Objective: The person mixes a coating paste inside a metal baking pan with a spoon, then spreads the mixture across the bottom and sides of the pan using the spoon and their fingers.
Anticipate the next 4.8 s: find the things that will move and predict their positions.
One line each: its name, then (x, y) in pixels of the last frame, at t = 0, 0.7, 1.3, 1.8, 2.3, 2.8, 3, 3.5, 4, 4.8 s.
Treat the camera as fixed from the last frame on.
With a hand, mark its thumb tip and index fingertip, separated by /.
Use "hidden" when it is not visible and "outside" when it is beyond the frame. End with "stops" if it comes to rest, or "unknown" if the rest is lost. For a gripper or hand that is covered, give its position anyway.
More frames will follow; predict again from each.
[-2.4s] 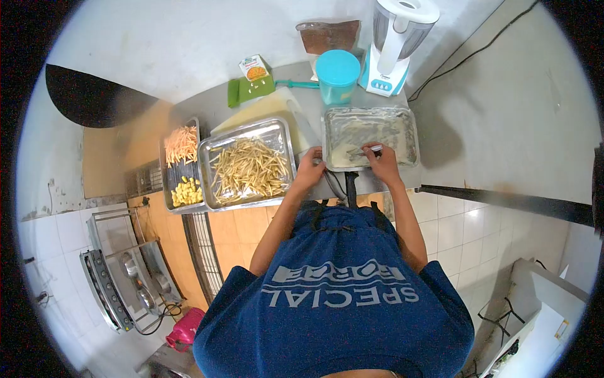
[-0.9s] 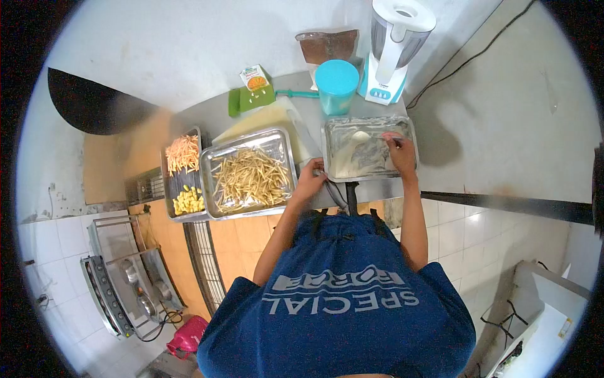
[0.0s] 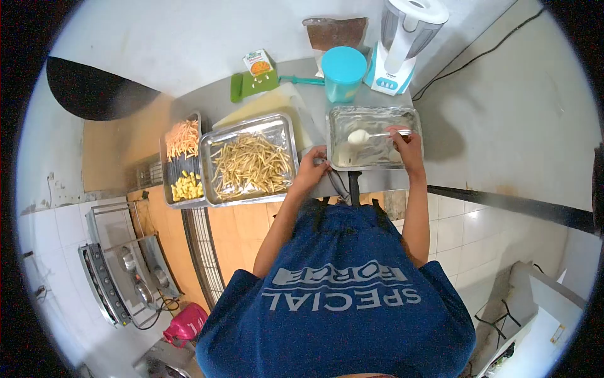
metal spoon: (374, 135) (368, 149) (368, 152) (364, 156) (374, 151) (378, 155) (376, 159) (384, 158) (379, 153) (380, 140)
right hand: (388, 134)/(385, 134) (375, 143)/(375, 143) (373, 147)/(371, 148) (370, 153)/(367, 150) (381, 147)/(378, 144) (385, 152)/(382, 151) (387, 157)/(383, 154) (394, 157)/(390, 157) (391, 155)/(388, 154) (390, 139)/(386, 138)

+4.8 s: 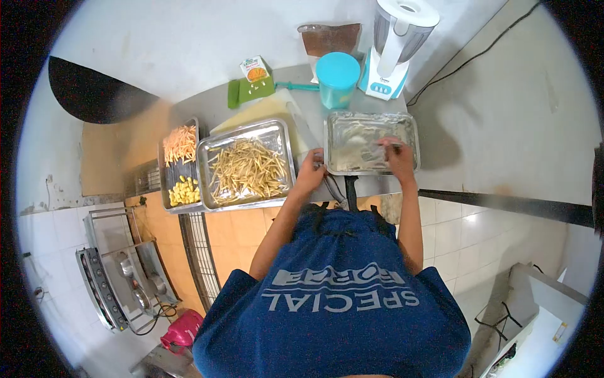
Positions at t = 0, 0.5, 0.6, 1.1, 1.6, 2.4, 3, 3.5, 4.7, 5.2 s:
metal spoon: (374, 144) (369, 152) (371, 146) (385, 142) (385, 141) (363, 160) (385, 151) (373, 157) (379, 173) (391, 164)
left hand: (326, 167)/(322, 149) (326, 165)/(325, 149) (326, 166)/(324, 151) (321, 165)/(318, 148) (319, 156)/(315, 136) (329, 168)/(323, 152) (327, 167)/(324, 156) (327, 166)/(322, 160) (324, 165)/(321, 160) (325, 172)/(322, 169)
right hand: (384, 143)/(381, 142) (376, 148)/(373, 149) (385, 143)/(382, 145) (400, 143)/(397, 143) (394, 141)/(392, 140) (373, 153)/(371, 155) (391, 149)/(390, 150) (381, 151)/(378, 150) (388, 178)/(386, 173) (398, 171)/(396, 168)

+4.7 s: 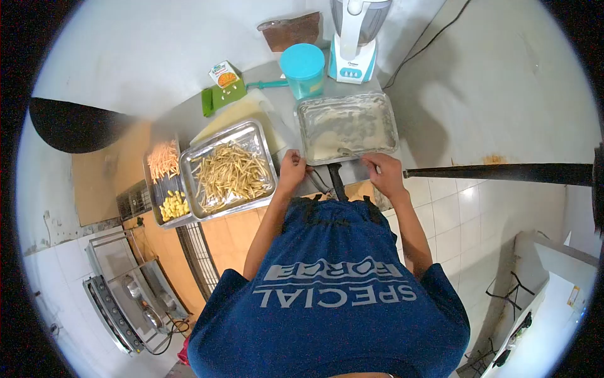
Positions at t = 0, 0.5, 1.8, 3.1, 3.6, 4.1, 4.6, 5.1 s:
metal spoon: (359, 158) (370, 147) (347, 155) (334, 149) (332, 141) (346, 131) (350, 141) (375, 133)
right hand: (369, 162)/(366, 157) (378, 153)/(376, 151) (358, 155)/(357, 151) (342, 142)/(341, 139) (343, 138)/(342, 137) (346, 130)/(347, 129) (356, 133)/(356, 134) (380, 124)/(381, 126)

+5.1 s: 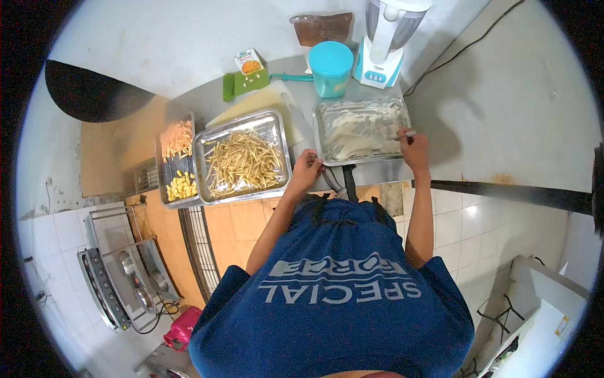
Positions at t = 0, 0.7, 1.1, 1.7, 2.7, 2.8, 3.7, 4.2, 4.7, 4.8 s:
metal spoon: (393, 139) (364, 133) (367, 122) (374, 133) (359, 139) (360, 138) (367, 124) (380, 121) (375, 121) (373, 114)
right hand: (399, 130)/(399, 133) (368, 130)/(369, 131) (376, 122)/(373, 125) (377, 134)/(376, 136) (363, 134)/(363, 135) (368, 131)/(365, 132) (376, 123)/(379, 130) (390, 121)/(390, 124) (382, 121)/(379, 121) (382, 114)/(379, 113)

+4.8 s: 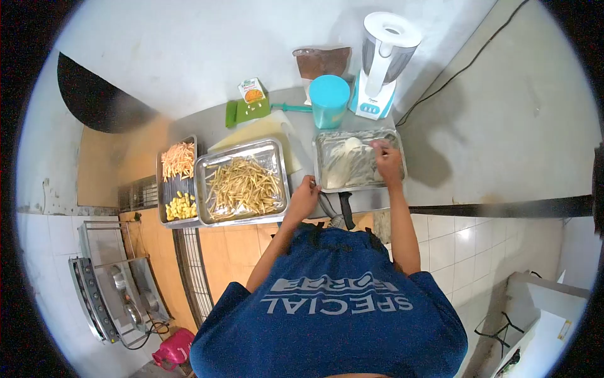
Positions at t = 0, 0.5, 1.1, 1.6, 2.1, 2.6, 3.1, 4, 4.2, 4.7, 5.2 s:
metal spoon: (367, 145) (376, 148) (355, 138) (329, 140) (333, 165) (318, 140) (319, 147) (326, 183) (330, 155) (331, 152) (346, 163)
left hand: (318, 186)/(313, 180) (319, 188)/(312, 171) (317, 189)/(309, 155) (319, 188)/(309, 154) (318, 187)/(308, 153) (317, 188)/(310, 154) (317, 188)/(314, 152) (319, 186)/(313, 153) (318, 187)/(310, 152) (319, 187)/(310, 155) (324, 194)/(312, 165)
right hand: (375, 144)/(373, 143) (384, 148)/(381, 149) (363, 139)/(361, 136) (335, 137)/(333, 134) (344, 163)/(340, 161) (324, 134)/(319, 134) (330, 146)/(318, 146) (339, 186)/(331, 183) (336, 151)/(331, 147) (339, 155)/(336, 151) (353, 167)/(352, 172)

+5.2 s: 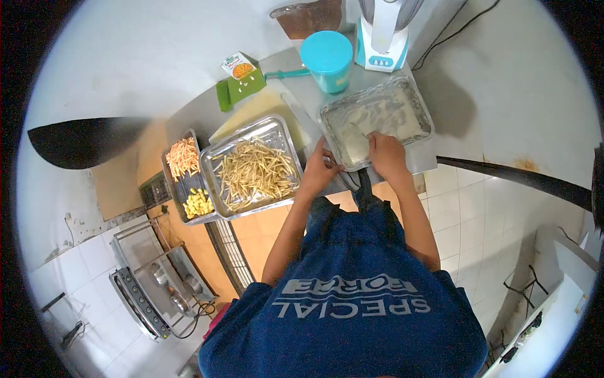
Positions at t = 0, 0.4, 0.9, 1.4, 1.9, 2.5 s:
metal spoon: (361, 132) (357, 154) (352, 140) (343, 141) (325, 124) (326, 127)
right hand: (370, 137)/(371, 140) (364, 155)/(366, 156) (362, 142)/(359, 139) (351, 139)/(353, 136) (333, 117)/(330, 110) (332, 126)/(330, 116)

